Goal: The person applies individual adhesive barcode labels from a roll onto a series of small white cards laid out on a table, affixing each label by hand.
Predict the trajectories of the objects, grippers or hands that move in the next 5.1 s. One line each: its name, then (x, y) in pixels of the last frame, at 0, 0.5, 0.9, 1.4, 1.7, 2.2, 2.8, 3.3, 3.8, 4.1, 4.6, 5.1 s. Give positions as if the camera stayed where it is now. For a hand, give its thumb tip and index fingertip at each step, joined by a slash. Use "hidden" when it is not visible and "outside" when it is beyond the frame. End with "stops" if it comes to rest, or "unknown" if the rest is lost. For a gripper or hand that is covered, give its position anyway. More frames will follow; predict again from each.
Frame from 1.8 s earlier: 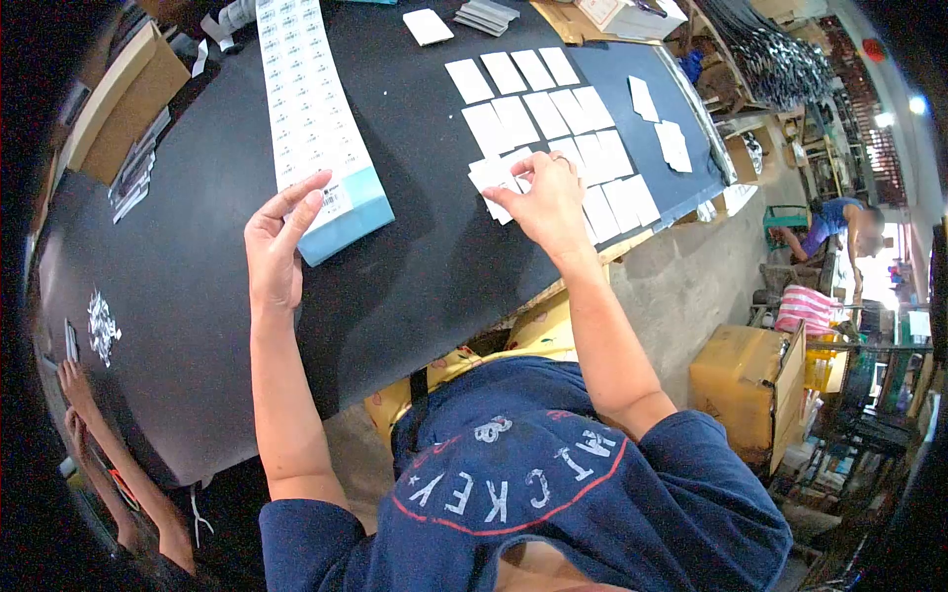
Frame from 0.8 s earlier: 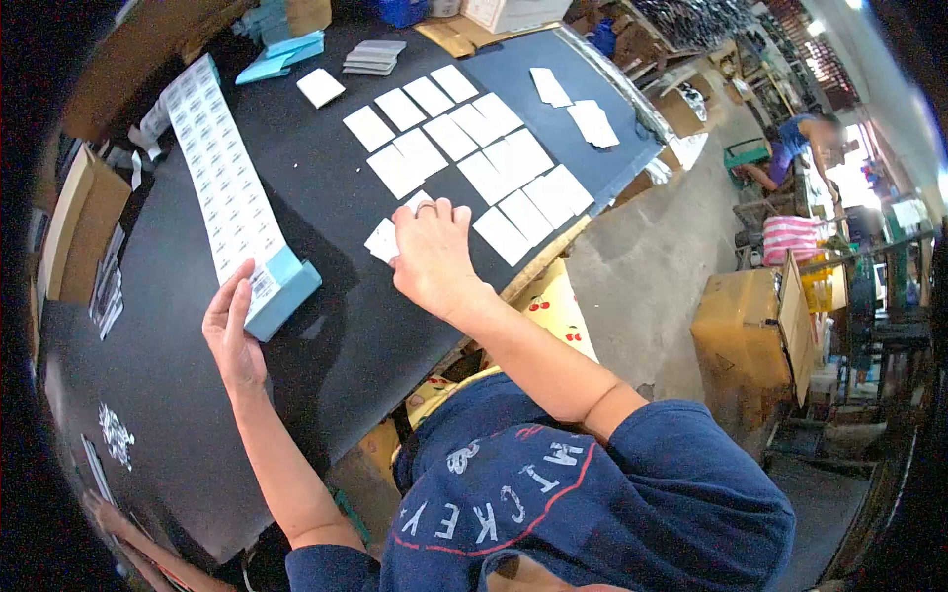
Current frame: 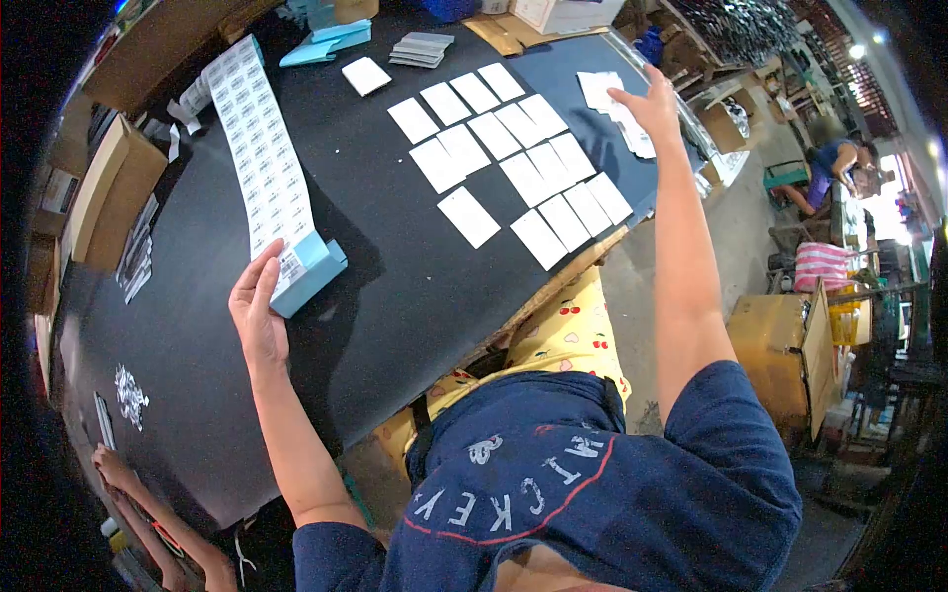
barcode label strip with blue backing: (271, 178) (278, 185) (277, 193) (270, 210) (263, 208) (259, 213) (262, 217) (267, 222) (272, 224) (277, 222) (278, 219) (288, 205)
small stack of white cards: (625, 112) (606, 105) stops
white card: (468, 216) (478, 198) (487, 186) (481, 197) stops
barcode label: hidden hidden hidden (313, 265) (313, 257) (304, 264) (302, 266) (313, 266) (320, 271) (324, 275) (340, 278) (539, 240)
barcode label: hidden hidden hidden (290, 283) (290, 277) (287, 281) (286, 280) (304, 273) (311, 274) (310, 273) (306, 273) (296, 274)
left hand: (271, 263)/(273, 245) (296, 270)/(286, 236) (303, 270)/(289, 230) (321, 274)/(294, 226) (319, 277)/(298, 236) (314, 273)/(308, 253) (318, 274)/(310, 249) (331, 291)/(311, 239) (336, 293)/(317, 241) (335, 293)/(315, 240) (331, 292)/(313, 239) (326, 287)/(305, 236)
right hand: (609, 87)/(634, 69) (481, 274)/(475, 224) (490, 257)/(487, 210) (338, 252)/(324, 214) (333, 246)/(321, 216) (313, 265)/(297, 255) (321, 266)/(301, 266) (349, 260)/(318, 260) (359, 268)/(327, 264) (359, 272)/(330, 269) (375, 276)/(347, 276) (547, 239)/(547, 234)

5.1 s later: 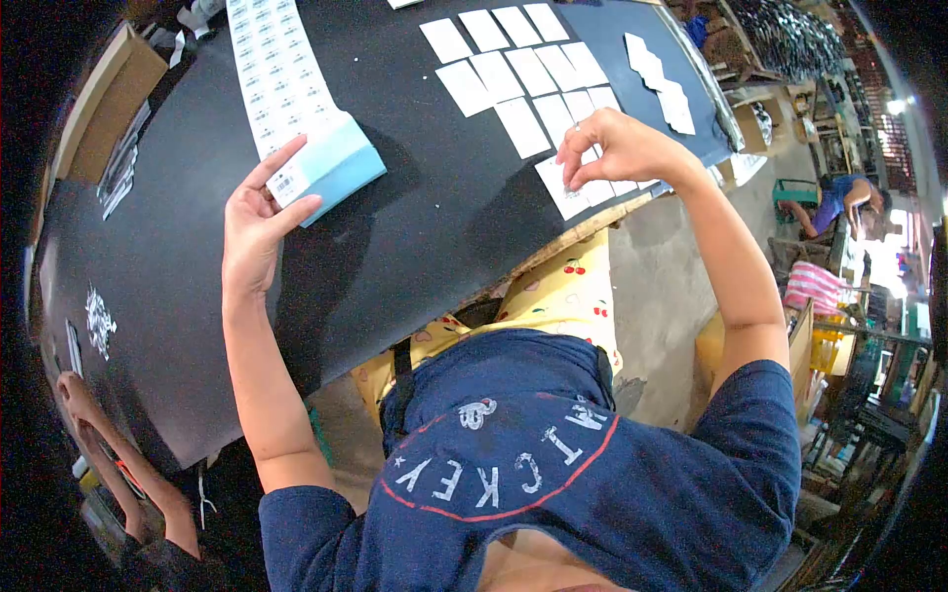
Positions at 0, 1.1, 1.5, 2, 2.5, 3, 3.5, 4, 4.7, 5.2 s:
barcode label strip with blue backing: (292, 104) (295, 106) (283, 112) (279, 109) (259, 106) (261, 115) (270, 115) (280, 88) (286, 76) (282, 93)
white card: (561, 188) (557, 193) (464, 181) (452, 183) (457, 179) stops
barcode label: (566, 186) (558, 189) (467, 178) (460, 179) hidden hidden hidden (464, 176) stops
barcode label: (287, 184) (283, 182) (272, 182) (288, 173) (292, 171) (296, 178) (295, 188) (586, 166) (592, 176) (587, 184)
left hand: (320, 201)/(305, 142) (316, 198)/(298, 138) (305, 196)/(285, 137) (313, 193)/(291, 137) (308, 185)/(304, 156) (313, 185)/(305, 153) (318, 200)/(297, 135) (295, 193)/(276, 136) (281, 180)/(266, 135) (283, 181)/(266, 137)
right hand: (576, 188)/(576, 182) (563, 187)/(557, 182) (463, 175)/(463, 170) (444, 173)/(429, 128) (287, 181)/(272, 166) (295, 174)/(286, 171) (326, 191)/(292, 185) (590, 160)/(587, 151) (596, 177)/(592, 168) (594, 183)/(591, 174)

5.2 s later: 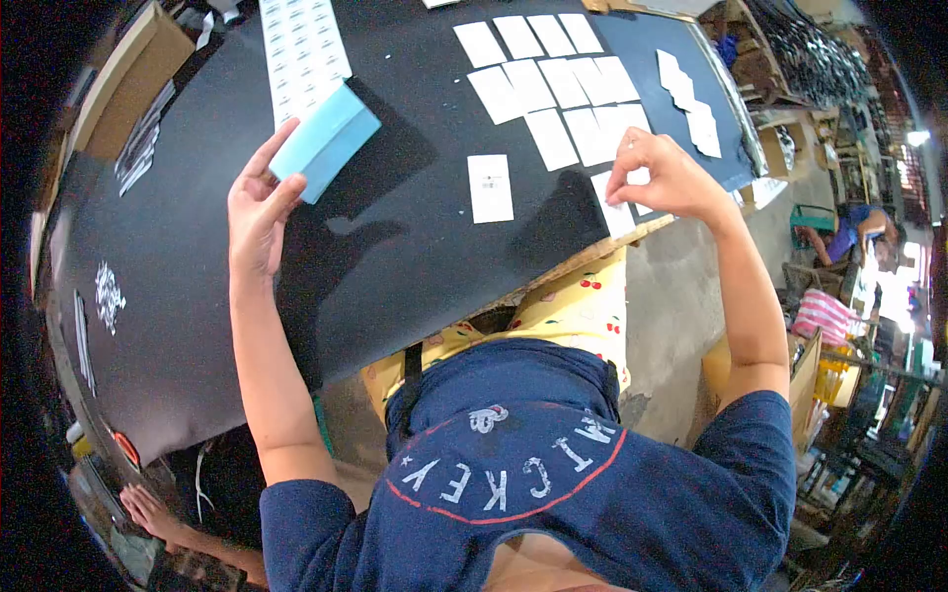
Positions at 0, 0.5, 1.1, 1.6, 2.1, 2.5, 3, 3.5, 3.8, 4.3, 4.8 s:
barcode label strip with blue backing: (311, 86) (304, 97) (310, 102) (313, 112) (323, 119) (303, 99) (286, 99) (286, 101) (288, 96) (286, 99) (280, 107)
white card: (613, 204) (489, 188) (488, 188) (486, 200) stops
barcode label: (612, 201) (491, 186) stops
left hand: (307, 175)/(292, 129) (301, 177)/(290, 130) (305, 170)/(294, 127) (310, 170)/(293, 124) (330, 188)/(312, 118) (317, 161)/(321, 137) (318, 175)/(292, 115) (325, 182)/(314, 139) (332, 184)/(321, 147) (325, 183)/(313, 159) (327, 180)/(321, 154)
right hand: (619, 202)/(616, 192) (485, 179)/(484, 173) (490, 181)/(484, 145) (509, 237)/(469, 178) (508, 254)/(467, 197) (491, 247)/(450, 178) (347, 167)/(337, 125) (345, 160)/(338, 141) (350, 160)/(344, 149) (342, 159)/(342, 153) (349, 161)/(336, 140)

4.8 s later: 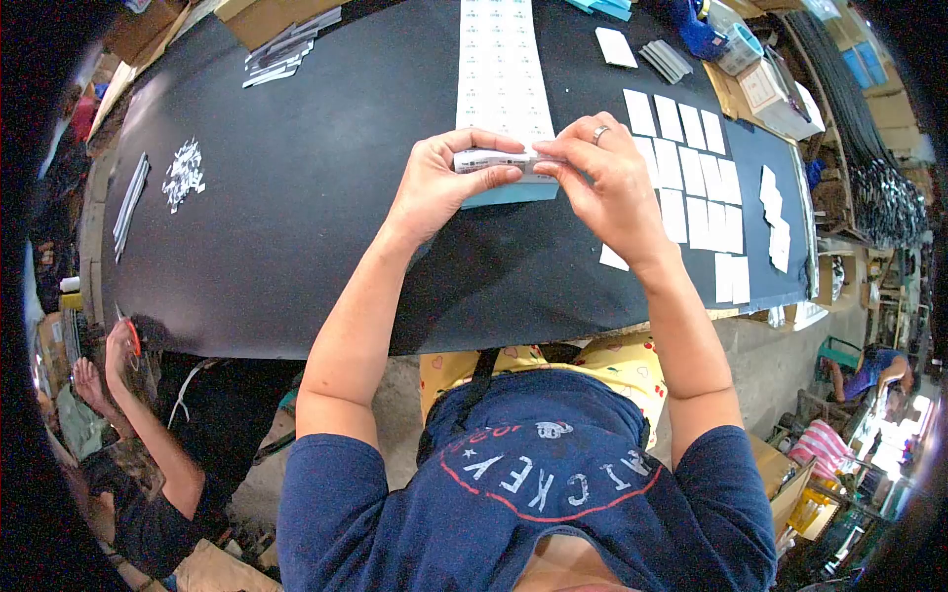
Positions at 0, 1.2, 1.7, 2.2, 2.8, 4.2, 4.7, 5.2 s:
barcode label strip with blue backing: (504, 92) (495, 102) (496, 106) (513, 85) (511, 76) (500, 109) (505, 112) (500, 117)
white card: (723, 277) (723, 277) (723, 277) (723, 277) (723, 277) (626, 235) (633, 238) (619, 239)
barcode label: (539, 154) (538, 167) (578, 186) (728, 281) (725, 277) (617, 233) stops
barcode label: (504, 160) (511, 159) (508, 155) (491, 147) (484, 151) (490, 144) stops
left hand: (516, 174)/(515, 150) (519, 191)/(513, 138) (512, 186)/(504, 135) (501, 175)/(497, 122) (491, 170)/(486, 119) (503, 172)/(495, 118) (509, 173)/(497, 118) (500, 173)/(491, 119)
right hand: (550, 169)/(547, 147) (567, 188)/(551, 168) (608, 202)/(599, 188) (735, 285)/(733, 279) (730, 279)/(730, 275) (621, 231)/(621, 225) (629, 229)/(636, 191) (621, 298)/(604, 223)

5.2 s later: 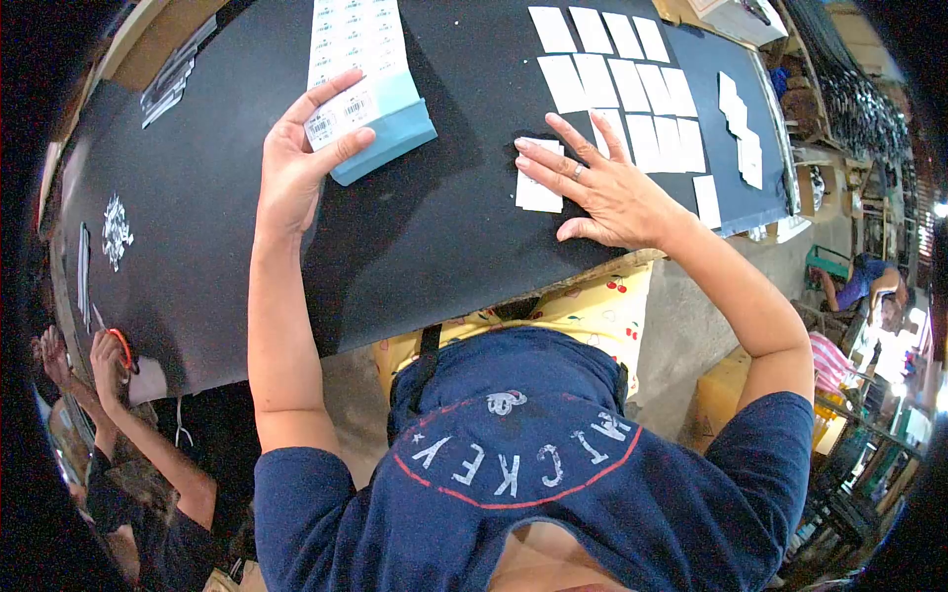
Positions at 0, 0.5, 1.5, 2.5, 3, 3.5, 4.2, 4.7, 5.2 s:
barcode label strip with blue backing: (363, 77) (366, 61) (345, 58) (351, 52) (349, 52) (343, 55) stops
barcode label: (355, 110) (375, 106) (376, 123) (385, 111) stops
left hand: (373, 139)/(357, 81) (382, 133)/(363, 80) (383, 130)/(378, 106) (388, 133)/(385, 98) (369, 126)/(368, 98) (366, 127)/(368, 113) (361, 120)/(363, 106) (359, 118)/(363, 107) (373, 120)/(375, 105)
right hand: (556, 248)/(523, 163) (545, 259)/(506, 167) (390, 135)/(381, 122) (395, 120)/(394, 97) (400, 119)/(390, 94) (388, 122)/(391, 110) (379, 116)/(382, 104) (380, 117)/(386, 105) (395, 118)/(380, 101)

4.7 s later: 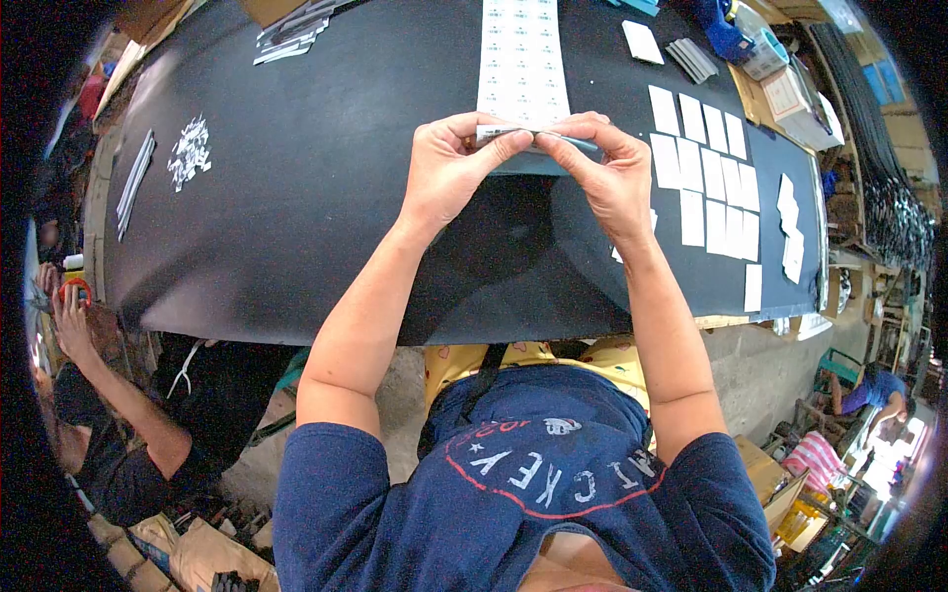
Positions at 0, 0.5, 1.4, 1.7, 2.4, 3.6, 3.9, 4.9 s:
barcode label strip with blue backing: (523, 81) (522, 83) (522, 88) (518, 89) (521, 90) (524, 97) (524, 98) (526, 104)
barcode label: (535, 135) (541, 141) (548, 153) (544, 152) (544, 153) (554, 156) (556, 160) (565, 189)
left hand: (520, 141)/(523, 133) (531, 148)/(531, 135) (504, 121)/(541, 129) (536, 160)/(543, 121) (530, 145)/(542, 120) (541, 175)/(539, 120) stops
right hand: (542, 148)/(547, 139) (560, 154)/(554, 136) (570, 160)/(560, 154) (566, 161)/(557, 155) (564, 160)/(552, 153) (575, 153)/(561, 153) (582, 169)/(564, 161) (587, 214)/(570, 200)

